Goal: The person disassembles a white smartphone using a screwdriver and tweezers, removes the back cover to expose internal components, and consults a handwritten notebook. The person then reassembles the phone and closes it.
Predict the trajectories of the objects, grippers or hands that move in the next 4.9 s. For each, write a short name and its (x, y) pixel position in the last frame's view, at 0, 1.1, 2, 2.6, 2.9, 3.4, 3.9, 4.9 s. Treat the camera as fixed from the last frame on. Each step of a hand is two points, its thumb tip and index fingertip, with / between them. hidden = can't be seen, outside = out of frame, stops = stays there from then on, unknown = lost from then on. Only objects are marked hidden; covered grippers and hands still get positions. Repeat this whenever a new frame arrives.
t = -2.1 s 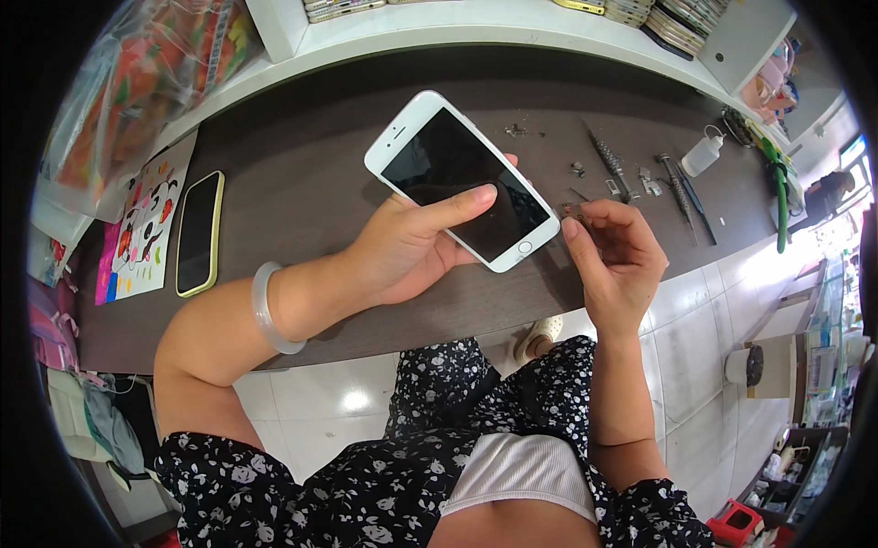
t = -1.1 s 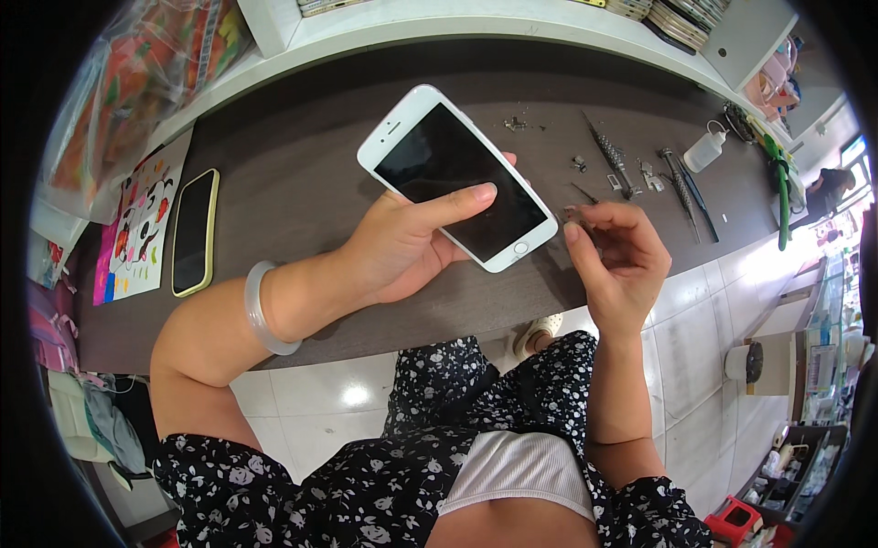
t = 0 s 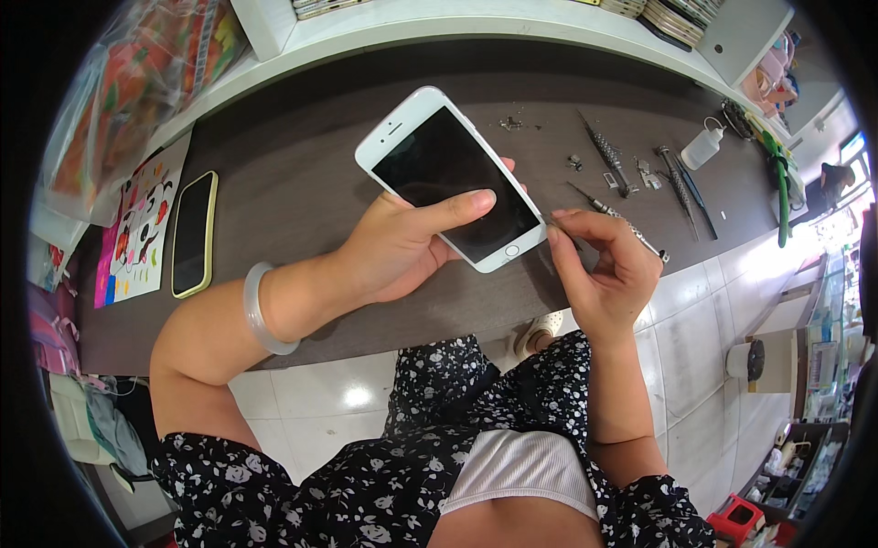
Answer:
white smartphone: (451, 179) (451, 175) (450, 163) (433, 160) (446, 164) (444, 171) (441, 166) (456, 160)
razor blade: (556, 223) (536, 194) (527, 187) (502, 204) (515, 197) (514, 187) (523, 198) (530, 112)
left hand: (485, 194)/(501, 164) (482, 198)/(488, 165) (464, 165)/(477, 150) (460, 145)/(463, 151) (471, 159)/(480, 158) (472, 164)/(479, 161) (446, 140)/(475, 149) (420, 133)/(495, 148)
right hand: (555, 232)/(566, 220) (541, 201)/(547, 193) (526, 182)/(524, 176) (498, 198)/(502, 190) (511, 192)/(525, 191) (513, 179)/(517, 173) (530, 189)/(528, 186) (541, 115)/(548, 108)

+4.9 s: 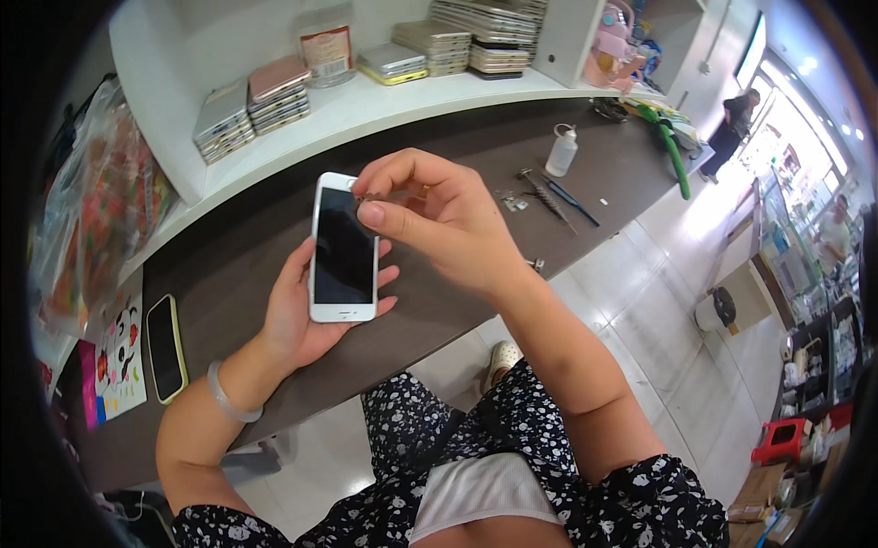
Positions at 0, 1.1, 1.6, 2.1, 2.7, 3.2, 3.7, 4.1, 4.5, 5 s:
white smartphone: (346, 248) (363, 259) (364, 264) (364, 260) (389, 265) (382, 260) (383, 257) (377, 257) stops
razor blade: (368, 203) hidden (408, 257) (407, 253) (423, 244) (422, 237) (424, 238) (423, 235) (422, 244) (418, 233)
left hand: (314, 234)/(373, 229) (322, 245)/(381, 233) (326, 246)/(376, 234) (322, 245)/(372, 233) (343, 258)/(384, 240) (338, 256)/(392, 245) (335, 255)/(385, 240) (327, 246)/(394, 241) stops
right hand: (374, 203)/(381, 194) (473, 210)/(478, 206) (407, 241)/(418, 239) (405, 237)/(416, 238) (423, 235)/(434, 233) (419, 237)/(430, 228) (425, 235)/(435, 227) (426, 234)/(433, 223) (424, 240)/(431, 225) (419, 232)/(424, 220)

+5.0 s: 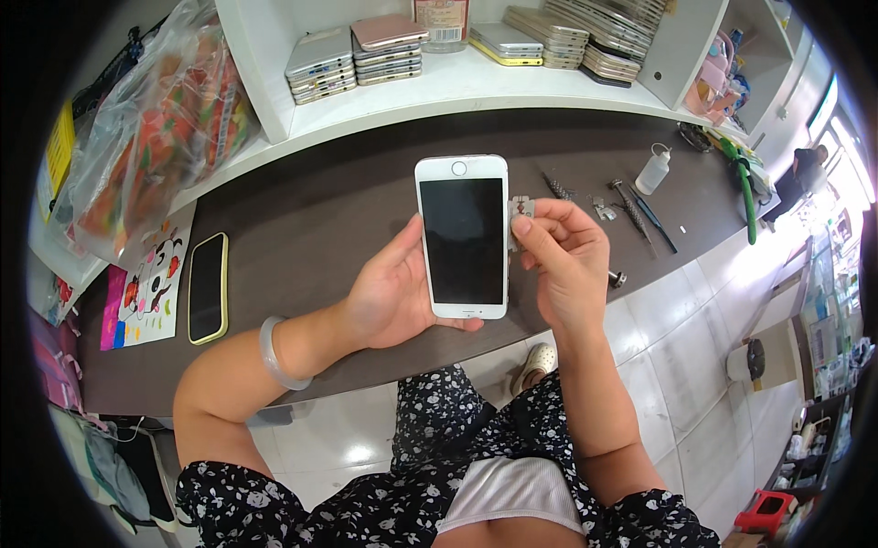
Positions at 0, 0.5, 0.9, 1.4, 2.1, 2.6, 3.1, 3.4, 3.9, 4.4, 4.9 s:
white smartphone: (464, 238) (450, 231) (447, 236) (459, 229) (458, 225) (443, 248) (431, 271) (438, 269) (454, 275) (442, 287) (440, 289)
razor blade: (520, 221) (506, 187) (509, 203) (512, 222) (509, 228) hidden hidden hidden (563, 270) stops
left hand: (413, 213)/(486, 226) (402, 212)/(472, 221) (399, 215)/(468, 222) (411, 210)/(477, 215) (406, 196)/(482, 213) (435, 261)/(447, 204) (426, 318)/(457, 236) (430, 306)/(467, 230) (438, 321)/(456, 226) (424, 361)/(448, 240) (428, 354)/(449, 241)
right hand: (519, 220)/(523, 208) (502, 189)/(507, 179) (497, 193)/(493, 181) (510, 228)/(519, 219) (508, 229)/(507, 217) (556, 278)/(555, 270) (534, 292)/(542, 248) (498, 304)/(499, 232) (478, 341)/(515, 285) (453, 353)/(500, 317) (459, 336)/(493, 317)

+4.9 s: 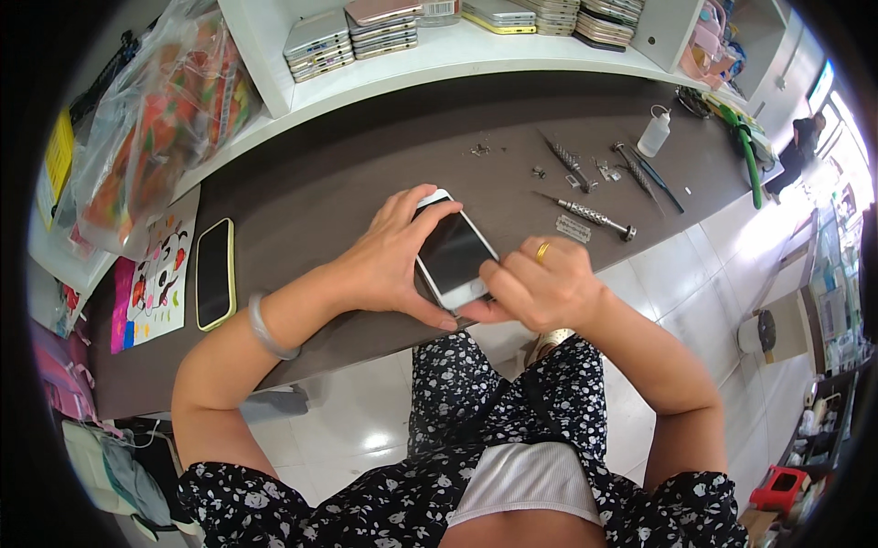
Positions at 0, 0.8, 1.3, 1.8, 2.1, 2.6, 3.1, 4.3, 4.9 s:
silver precision screwdriver with round cap: (589, 215) (581, 206) (570, 177) hidden (609, 251) (607, 236) (504, 220) (537, 112) (525, 173)
left hand: (441, 322)/(456, 205) (398, 184)/(400, 152) (391, 186)/(345, 105) (390, 192)/(411, 131) (389, 197)/(415, 175) (395, 201)/(420, 179) (406, 217)/(424, 185) stops
right hand: (471, 298)/(505, 276) (607, 216)/(601, 200) (571, 189)/(564, 148) (847, 387)/(829, 375) (596, 249)/(594, 236) (582, 231)/(594, 210) (466, 219)/(480, 206) (512, 96)/(514, 118) (493, 152)/(495, 194)

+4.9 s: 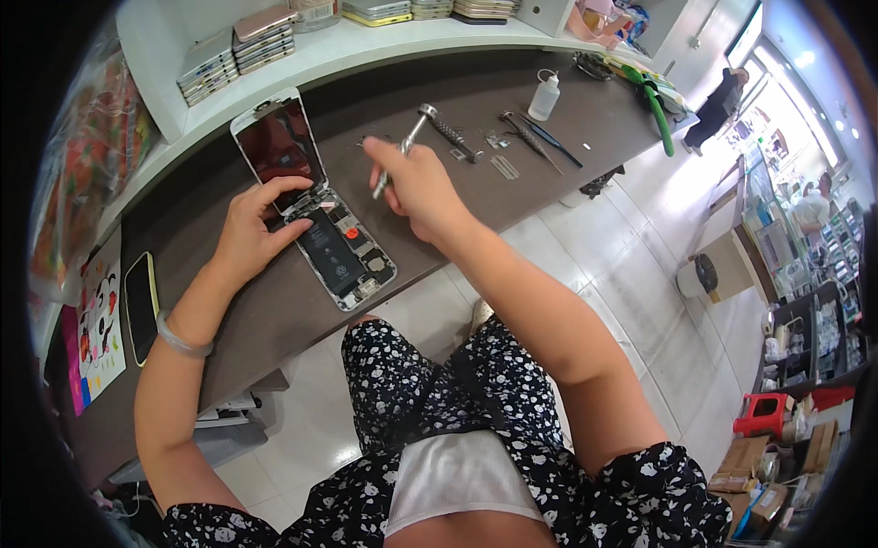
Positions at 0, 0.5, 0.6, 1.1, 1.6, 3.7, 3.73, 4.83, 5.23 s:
white smartphone: (338, 245) (338, 245) (340, 250) (341, 253) (351, 254) (355, 260) (354, 263) (341, 269) (343, 269)
silver precision screwdriver with round cap: (399, 155) (407, 140) (406, 150) (397, 166) (420, 150) (380, 135) (369, 138) (352, 147) (356, 147)
left hand: (302, 225)/(306, 184) (300, 226)/(305, 186) (305, 230)/(309, 189) (306, 235)/(313, 190) (322, 228)/(323, 188) (324, 247)/(321, 207) (323, 247)/(320, 208) (316, 254)/(307, 212) (314, 258)/(308, 216)
right hand: (369, 142)/(377, 181) (380, 130)/(387, 163) (376, 142)/(382, 180) (361, 162)/(381, 199) (389, 138)/(399, 174) (338, 165)/(347, 132) (333, 164)/(343, 120) (334, 149)/(359, 77) (337, 150)/(364, 77)

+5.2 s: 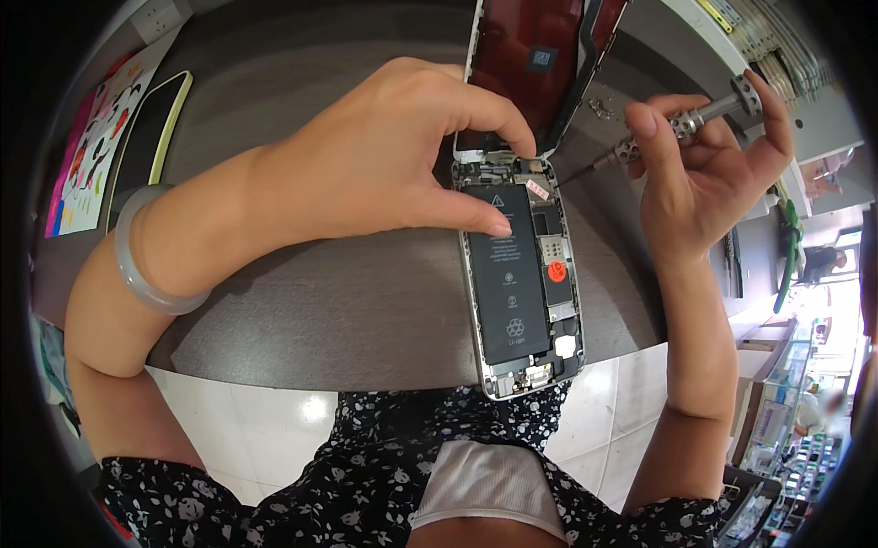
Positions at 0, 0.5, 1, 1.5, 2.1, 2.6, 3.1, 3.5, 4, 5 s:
silver precision screwdriver with round cap: (661, 134) (669, 142) (630, 208) (607, 217) (595, 245) (594, 225) (577, 233) (576, 222) (581, 223) (708, 191)
left hand: (479, 224)/(509, 156) (482, 227)/(511, 159) (484, 221)/(515, 152) (492, 220)/(527, 151) (489, 214)/(525, 150) (491, 216)/(528, 150) (496, 218)/(545, 118) (503, 216)/(559, 114) (502, 219)/(560, 114) (481, 234)/(521, 164)
right hand: (631, 112)/(740, 77) (669, 117)/(762, 84) (586, 210)/(578, 180) (586, 213)/(567, 189) (584, 219)/(572, 196) (570, 204)/(556, 179) (568, 206)/(555, 190) (560, 200)/(545, 176) (566, 199)/(545, 172) (743, 152)/(701, 143)

